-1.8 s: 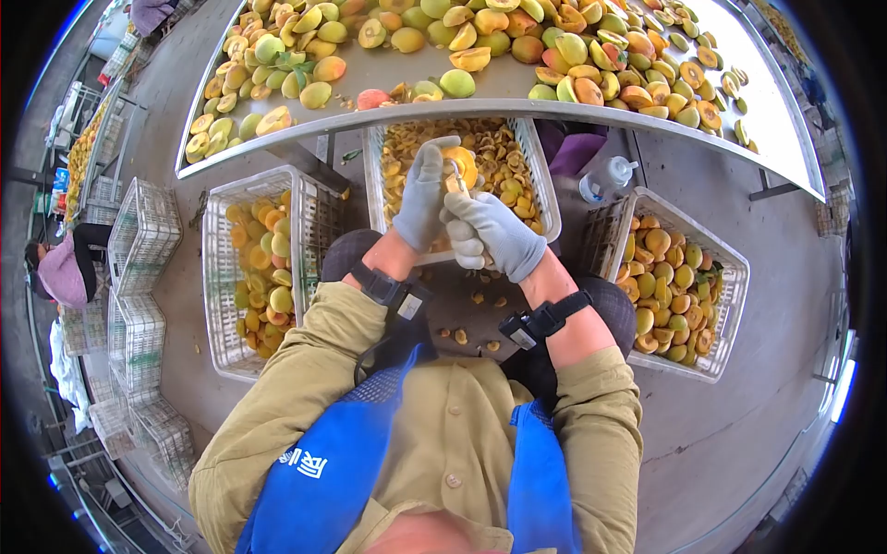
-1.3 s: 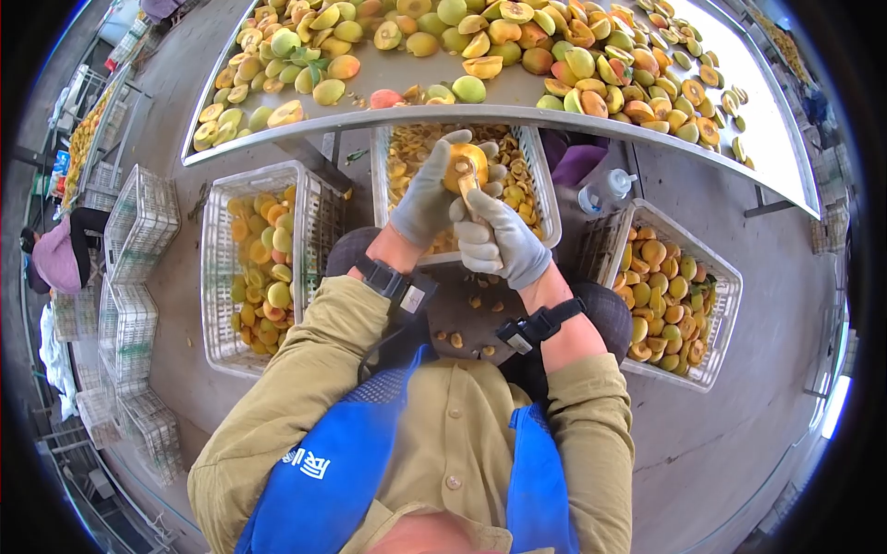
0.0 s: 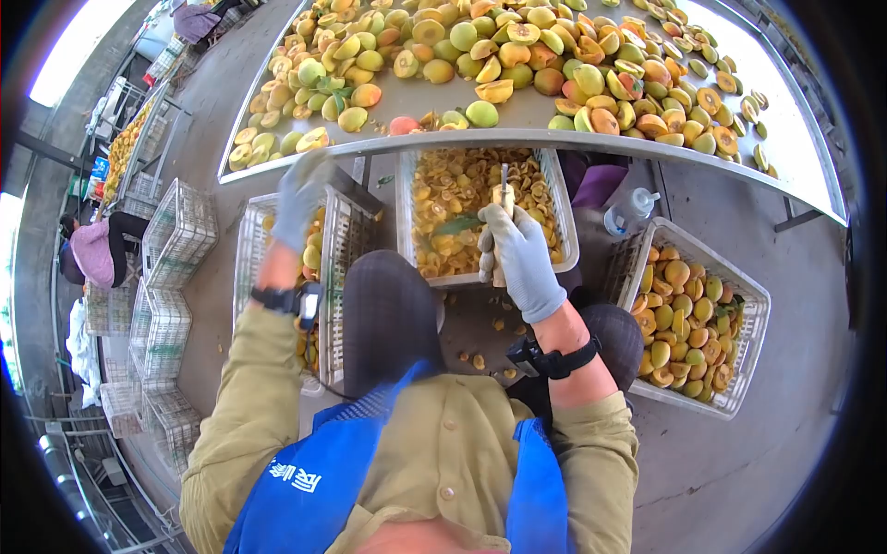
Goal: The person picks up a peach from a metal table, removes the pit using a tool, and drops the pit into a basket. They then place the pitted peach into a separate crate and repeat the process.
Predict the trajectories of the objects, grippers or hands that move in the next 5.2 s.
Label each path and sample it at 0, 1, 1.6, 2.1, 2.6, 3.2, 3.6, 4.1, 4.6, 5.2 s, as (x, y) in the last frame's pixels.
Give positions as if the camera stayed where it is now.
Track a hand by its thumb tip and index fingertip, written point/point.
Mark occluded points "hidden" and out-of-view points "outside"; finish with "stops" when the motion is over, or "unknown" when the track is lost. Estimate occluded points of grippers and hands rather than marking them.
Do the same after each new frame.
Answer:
wooden-handled pitting tool: (503, 201) (526, 198) (528, 190) (470, 191) (458, 193) (452, 197) (471, 208) (441, 205) (495, 206) (507, 195)
large yellow peach half: (493, 91) (498, 92) (467, 102) (451, 169) (448, 167) (445, 170) (420, 173) (450, 180) (281, 258) hidden
left hand: (327, 165)/(329, 151) (495, 92)/(491, 79) (461, 94)/(465, 82) (429, 153)/(450, 141) (430, 156)/(444, 146) (422, 157)/(446, 147) (398, 155)/(410, 141) (427, 168)/(444, 155) (263, 209)/(271, 208) (436, 97)/(448, 74)
right hand: (493, 209)/(487, 221) (514, 207)/(503, 211) (515, 201)/(513, 209) (459, 210)/(474, 204) (447, 209)/(456, 210) (463, 204)/(449, 226) (462, 226)/(476, 224) (445, 213)/(435, 237) (487, 215)/(478, 230) (495, 208)/(498, 222)

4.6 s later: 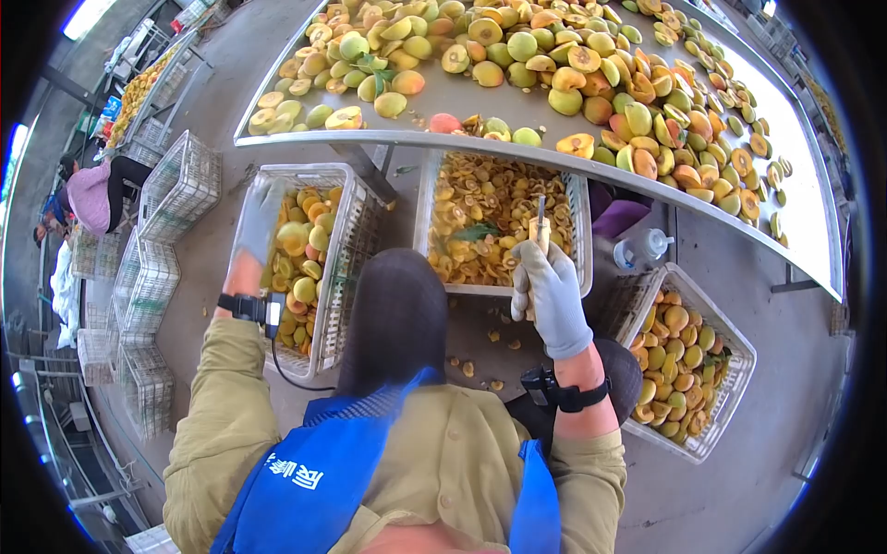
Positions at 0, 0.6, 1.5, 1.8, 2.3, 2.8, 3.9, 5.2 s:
wooden-handled pitting tool: (539, 234) (550, 224) (514, 223) (508, 220) (499, 231) (497, 240) (509, 244) (490, 236)
orange peach half: (486, 73) (487, 85) (505, 199) (503, 195) (502, 204) (500, 215) hidden hidden
red-blushed peach half: (407, 83) (407, 83) (407, 83) (407, 83) (407, 83) (407, 83) (407, 83) (493, 168)
left hand: (282, 184)/(290, 184) (483, 100)/(499, 80) (486, 175)/(510, 172) (486, 174)/(505, 171) (494, 184)/(509, 185) (493, 186)/(516, 202) (286, 200)/(288, 185) (477, 166)/(506, 164)
right hand: (530, 242)/(516, 254) (538, 236)/(536, 249) (501, 237)/(513, 243) (492, 236)/(508, 240) (486, 241)/(484, 260) (505, 241)/(485, 270) (509, 251)/(491, 274) (477, 249)/(479, 262)

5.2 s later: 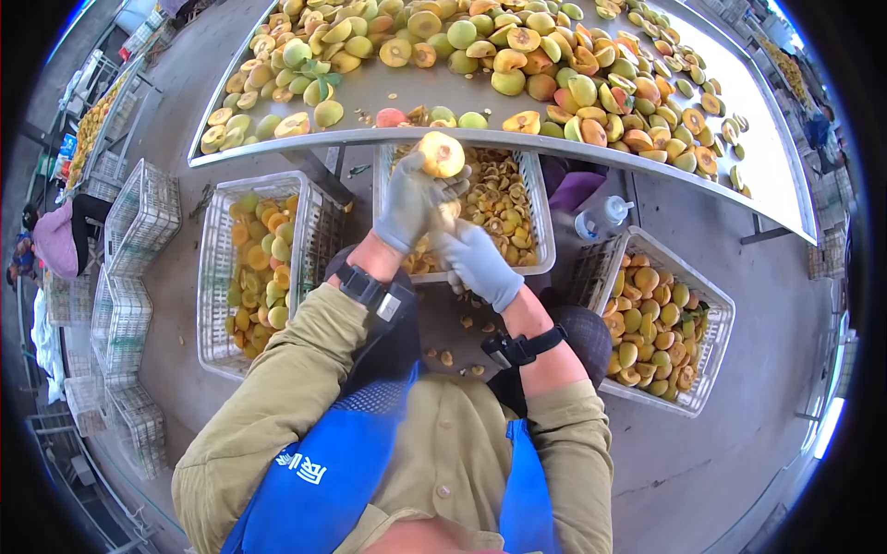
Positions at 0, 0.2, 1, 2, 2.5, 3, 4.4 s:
wooden-handled pitting tool: (445, 220) (464, 192) (455, 202) (458, 221) (450, 217) (451, 209) (479, 209)
red-blushed peach half: (441, 154) (439, 160) (446, 177) (456, 196) (455, 193) (457, 182) hidden
left hand: (424, 154)/(453, 149) (420, 147)/(450, 141) (429, 153)/(450, 156) (449, 175)/(462, 185) (450, 176)/(459, 178) (430, 164)/(457, 170) (399, 64)/(402, 42)
right hand: (434, 234)/(438, 246) (452, 211)/(454, 221) (443, 221)/(450, 222) (448, 236)/(457, 251) (437, 230)/(440, 245) (443, 224)/(439, 239) (466, 220)/(466, 230)

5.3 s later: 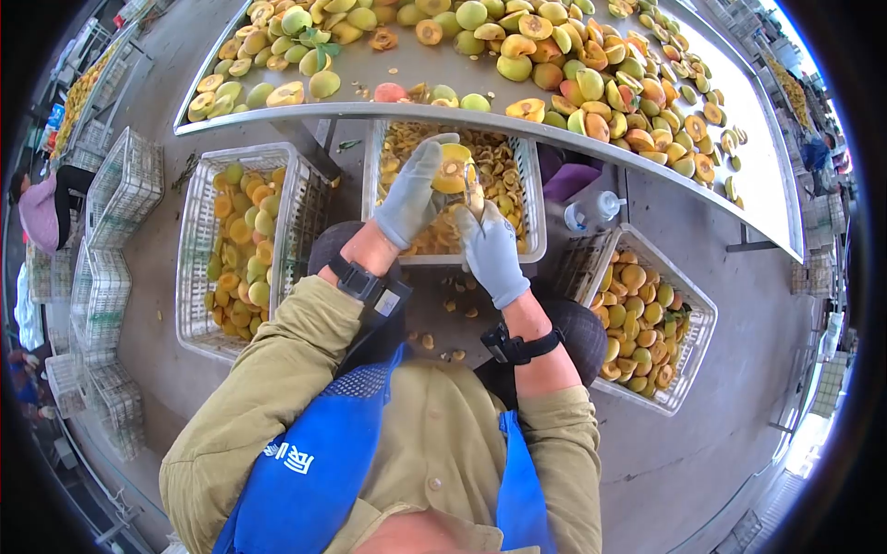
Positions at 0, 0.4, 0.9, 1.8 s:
wooden-handled pitting tool: (474, 197) (462, 191) (451, 195) (451, 198)
right hand: (460, 212)/(467, 218) (446, 204)/(456, 206) (440, 205)/(435, 217) (452, 205)/(438, 222)

